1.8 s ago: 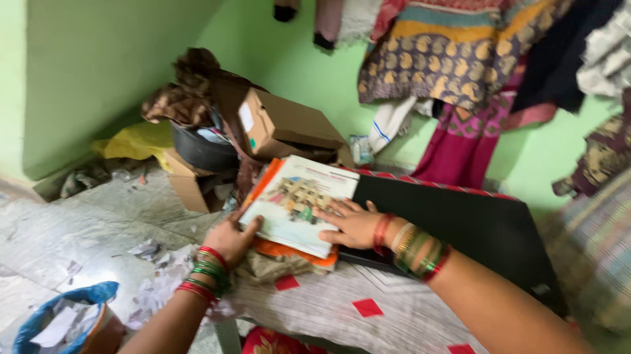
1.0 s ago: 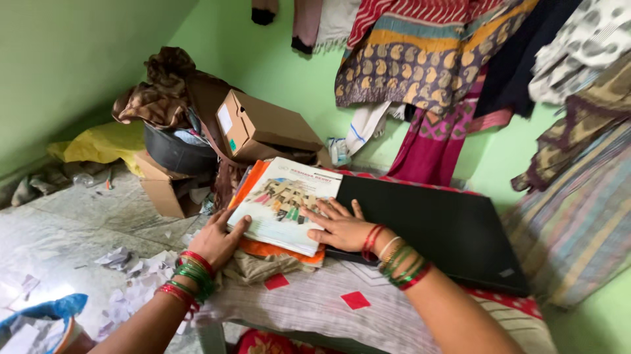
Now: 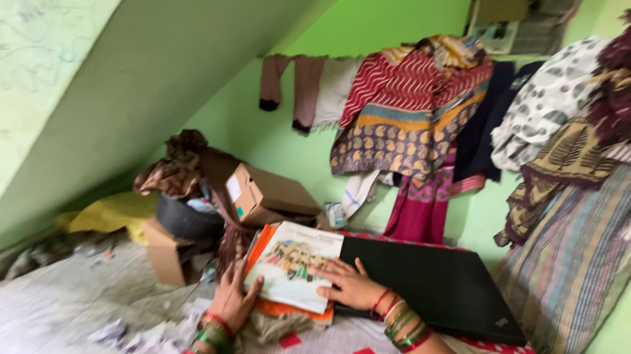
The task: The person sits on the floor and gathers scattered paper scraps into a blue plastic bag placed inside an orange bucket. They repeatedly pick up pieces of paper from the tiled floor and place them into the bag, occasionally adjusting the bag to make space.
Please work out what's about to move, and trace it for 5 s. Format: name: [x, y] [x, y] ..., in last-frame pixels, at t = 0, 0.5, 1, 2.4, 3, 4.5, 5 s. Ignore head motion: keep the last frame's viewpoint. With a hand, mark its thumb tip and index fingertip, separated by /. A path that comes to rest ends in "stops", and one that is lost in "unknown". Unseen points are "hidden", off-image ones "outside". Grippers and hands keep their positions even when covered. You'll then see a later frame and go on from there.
left hand: [258, 281]/[241, 260] [271, 284]/[262, 262] [270, 281]/[259, 261] [277, 288]/[257, 268] [258, 298]/[256, 273] outside outside
right hand: [321, 293]/[313, 271] [321, 286]/[315, 263] [323, 284]/[316, 262] [339, 290]/[333, 269] [318, 270]/[313, 257] outside outside

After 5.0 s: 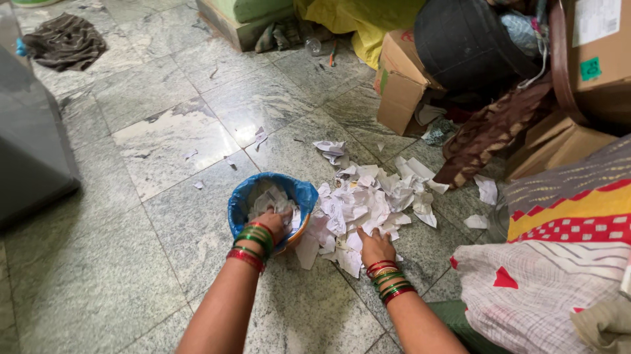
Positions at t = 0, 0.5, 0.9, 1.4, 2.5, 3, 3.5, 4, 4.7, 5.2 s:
orange bucket lined with blue plastic bag: [271, 212] [239, 217] [239, 223] stops
pile of white paper scraps: [360, 208] [360, 208] [360, 208] [367, 205] [347, 217] [344, 220] stops
handful of crumpled paper scraps: hidden hidden hidden hidden [395, 182] [389, 199] [367, 200] [238, 208] [243, 208] [241, 216]
left hand: [289, 227]/[291, 212] [264, 224]/[259, 218] [318, 230]/[316, 233] [324, 265]/[319, 232] [295, 299]/[300, 240] [313, 248]/[290, 234] [314, 240]/[317, 235] [225, 215]/[227, 190] [245, 226]/[242, 221] [221, 231]/[217, 212]
right hand: [364, 251]/[358, 227] [366, 251]/[361, 226] [367, 250]/[361, 225] [368, 250]/[362, 225] [385, 177]/[404, 171] [372, 203]/[391, 193] [362, 206]/[368, 190] [246, 226]/[244, 215] [253, 220]/[246, 212] [251, 234]/[244, 231]

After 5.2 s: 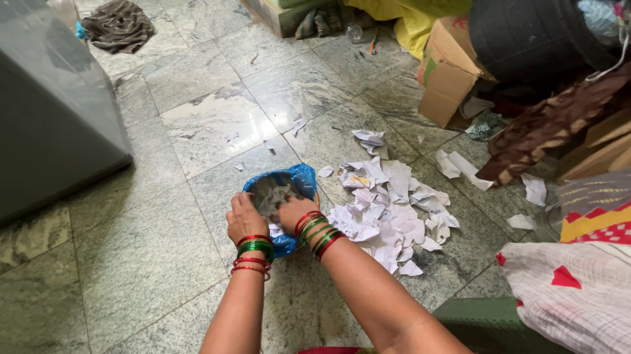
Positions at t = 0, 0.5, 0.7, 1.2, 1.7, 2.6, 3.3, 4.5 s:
handful of white paper scraps: hidden hidden hidden hidden hidden [340, 218] [343, 216] [269, 194]
left hand: [254, 215]/[251, 196] [253, 212]/[252, 194] [253, 207]/[252, 193] [257, 208]/[253, 189] [257, 205]/[256, 191] [258, 202]/[257, 190] [258, 204]/[256, 190] [258, 197]/[255, 187]
right hand: [283, 221]/[276, 217] [284, 232]/[289, 227] [272, 217]/[279, 213] [278, 218]/[277, 210] [337, 223]/[346, 200] [351, 188]/[354, 177] [362, 238]/[351, 215] [291, 209]/[275, 188]

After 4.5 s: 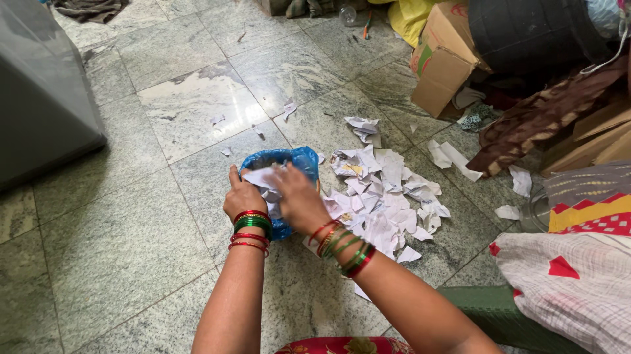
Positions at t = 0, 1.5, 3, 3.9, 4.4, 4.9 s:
handful of white paper scraps: hidden [391, 206] [273, 187] hidden hidden hidden
handful of white paper scraps: hidden hidden hidden [382, 208] [384, 213] [401, 205]
left hand: [248, 183]/[244, 172] [252, 194]/[248, 176] [258, 194]/[246, 175] [254, 192]/[252, 175] stops
right hand: [284, 197]/[267, 174] [386, 217]/[397, 202] [268, 207]/[266, 194] [369, 223]/[397, 201] [378, 225]/[391, 201] [408, 187]/[396, 198]

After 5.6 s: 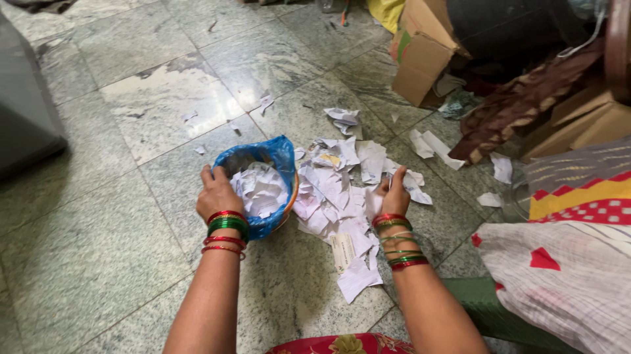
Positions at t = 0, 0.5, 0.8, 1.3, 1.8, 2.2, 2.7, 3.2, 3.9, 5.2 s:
handful of white paper scraps: [376, 198] [246, 175] [252, 183] [251, 163] [251, 163] [251, 163] [251, 163] [251, 163] hidden hidden
bunch of crumpled white paper: hidden hidden hidden [414, 176] [400, 172] [393, 175] [377, 181] [372, 173] [250, 162] [242, 179]
right hand: [403, 168]/[385, 185] [253, 182]/[245, 169] [263, 205]/[262, 205] [279, 182]/[266, 174] [409, 164]/[435, 152] [398, 171]/[409, 152] [366, 199]/[389, 181] [378, 196]/[382, 190] [279, 172]/[275, 167] [257, 195]/[242, 195]

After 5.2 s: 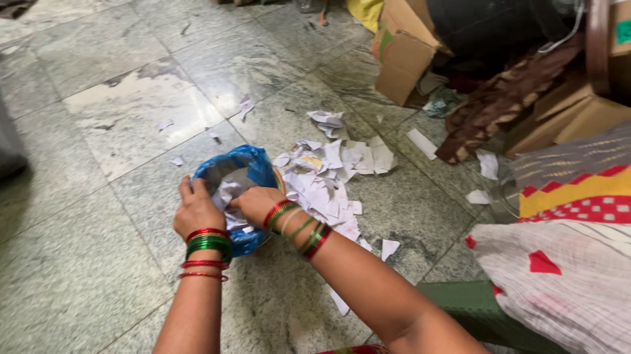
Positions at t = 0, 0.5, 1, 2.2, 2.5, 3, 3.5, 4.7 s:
torn white paper piece: [382, 155] [379, 150] [386, 155] [384, 162] [384, 162] [383, 161] [254, 160] [241, 179]
right hand: [246, 209]/[230, 209] [366, 157]/[388, 147] [364, 174]/[367, 173] [246, 204]/[240, 198] [336, 154]/[340, 149] [377, 178]/[385, 172] [281, 182]/[278, 176] [335, 230]/[343, 197]

